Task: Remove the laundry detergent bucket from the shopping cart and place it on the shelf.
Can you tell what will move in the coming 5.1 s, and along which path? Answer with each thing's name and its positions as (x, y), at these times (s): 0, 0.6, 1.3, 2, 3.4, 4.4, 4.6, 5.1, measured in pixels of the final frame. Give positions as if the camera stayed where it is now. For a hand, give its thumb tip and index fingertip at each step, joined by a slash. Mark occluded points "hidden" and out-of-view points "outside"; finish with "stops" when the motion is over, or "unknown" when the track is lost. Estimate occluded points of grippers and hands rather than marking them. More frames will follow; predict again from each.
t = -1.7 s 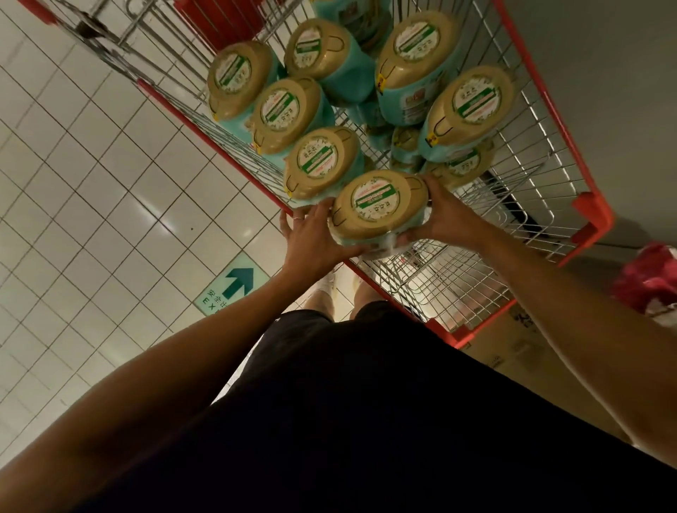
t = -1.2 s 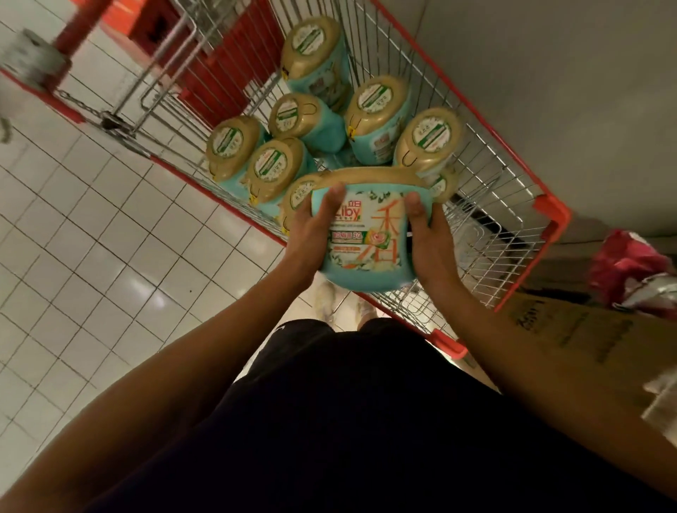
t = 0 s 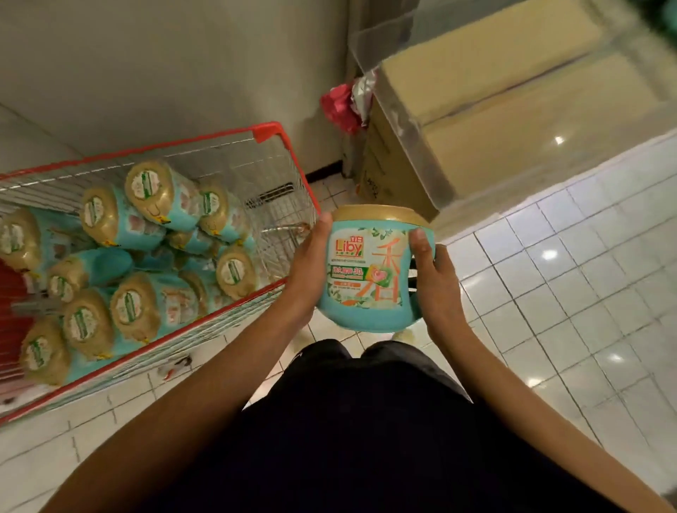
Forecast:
teal detergent bucket with gold lid: (373, 269) (642, 253) outside outside outside outside outside outside
left hand: (330, 214)/(356, 243) (632, 183)/(624, 222) outside outside outside outside outside outside
right hand: (420, 229)/(407, 246) outside/(669, 257) outside outside outside outside outside outside

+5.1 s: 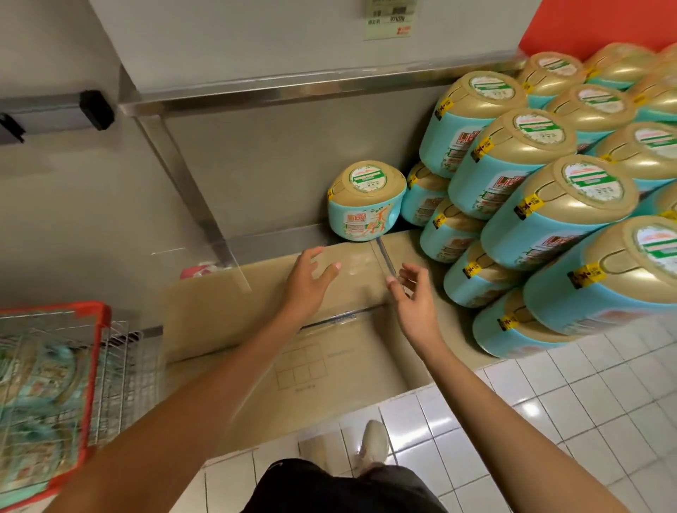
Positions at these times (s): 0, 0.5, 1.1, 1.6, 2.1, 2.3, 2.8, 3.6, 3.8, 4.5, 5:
left hand: (338, 264)/(326, 251) (270, 413)/(279, 403) outside outside outside outside outside outside outside outside outside
right hand: (390, 278)/(401, 266) (387, 388)/(384, 370) outside outside outside outside outside outside outside outside outside

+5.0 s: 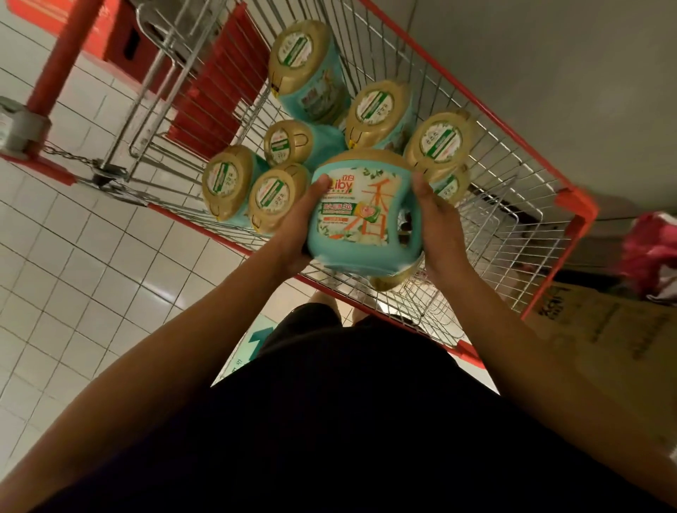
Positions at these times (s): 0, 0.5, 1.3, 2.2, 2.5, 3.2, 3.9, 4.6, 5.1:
teal detergent bucket with gold lid: (365, 214) (399, 237) (434, 357) outside outside outside outside outside outside
left hand: (329, 183)/(347, 197) (366, 207)/(385, 215) (442, 331)/(446, 338) outside outside outside outside outside outside
right hand: (415, 180)/(401, 194) (469, 216)/(436, 221) (516, 426)/(476, 379) outside outside outside outside outside outside

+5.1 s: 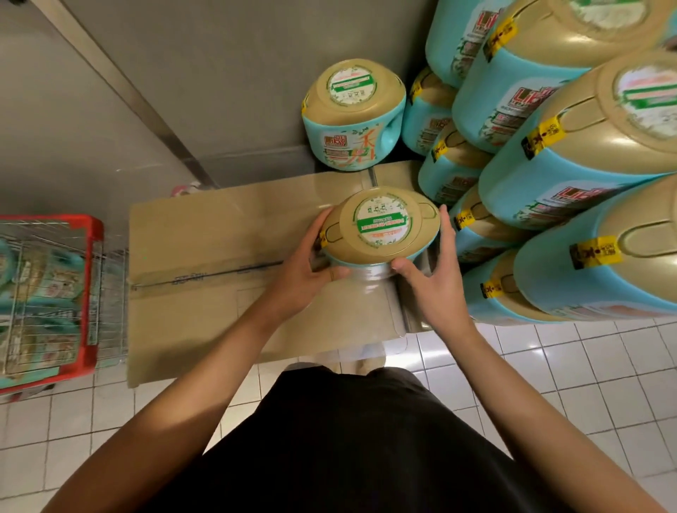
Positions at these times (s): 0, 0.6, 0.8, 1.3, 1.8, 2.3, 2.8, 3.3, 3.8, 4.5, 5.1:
teal detergent bucket with gold lid: (379, 233) (379, 183) (378, 175) (377, 167) (370, 169) (370, 169) (370, 169) (370, 169) hidden hidden hidden
left hand: (349, 272)/(331, 214) (354, 218)/(319, 157) (348, 209)/(317, 154) (352, 203)/(316, 148) (343, 213)/(308, 170) (327, 239)/(311, 204) (287, 292)/(289, 280) (268, 423)/(270, 412) outside outside outside
right hand: (391, 257)/(441, 209) (394, 200)/(438, 176) (391, 191)/(438, 170) (395, 180)/(431, 164) (386, 231)/(413, 212) (380, 285)/(396, 264) (361, 301)/(361, 285) (350, 359)/(342, 349) (213, 506)/(201, 512) outside outside

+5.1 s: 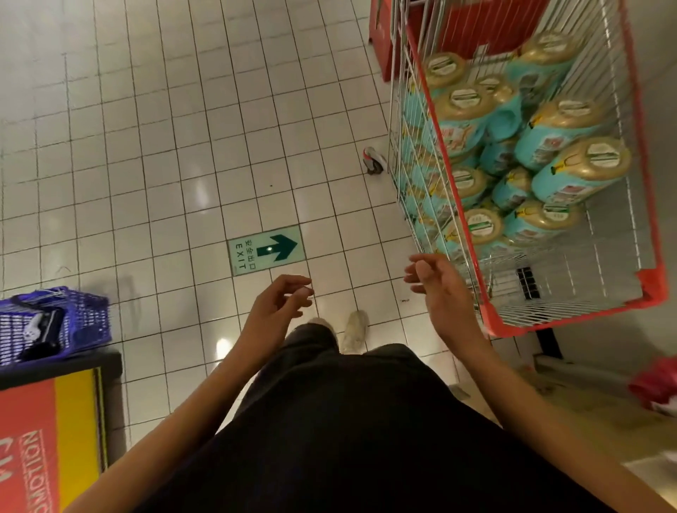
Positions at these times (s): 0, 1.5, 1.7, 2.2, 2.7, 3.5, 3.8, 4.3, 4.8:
teal detergent bucket with gold lid: (460, 120) (463, 109) (459, 126) (459, 135) (476, 104) (494, 96) (489, 115) (454, 191) (412, 355)
left hand: (302, 290)/(308, 284) (464, 86)/(453, 77) (469, 108)/(454, 84) (464, 126)/(452, 90) (490, 63)/(466, 48) outside/(494, 56) (513, 12)/(508, 61) (511, 97)/(490, 144) (505, 332)/(460, 353)
right hand: (419, 259)/(410, 261) (506, 92)/(501, 98) (496, 101)/(488, 115) (497, 110)/(478, 125) (530, 74)/(496, 101) (576, 62)/(535, 71) (574, 90)/(542, 80) (515, 204)/(492, 191) (430, 442)/(437, 402)

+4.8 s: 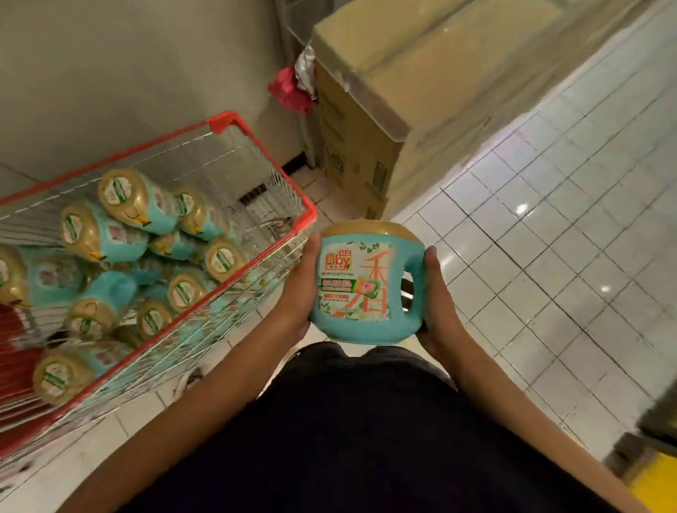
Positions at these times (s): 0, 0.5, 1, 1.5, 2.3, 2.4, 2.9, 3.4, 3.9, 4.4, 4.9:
teal detergent bucket with gold lid: (368, 282) (533, 251) (612, 174) (654, 88) outside outside outside outside outside outside outside
left hand: (318, 233)/(351, 255) (501, 193)/(506, 223) (594, 115)/(592, 152) (639, 28)/(646, 64) outside outside outside outside outside outside outside
right hand: (429, 251)/(396, 253) (603, 240)/(573, 234) outside/(640, 170) outside/(662, 93) outside outside outside outside outside outside outside

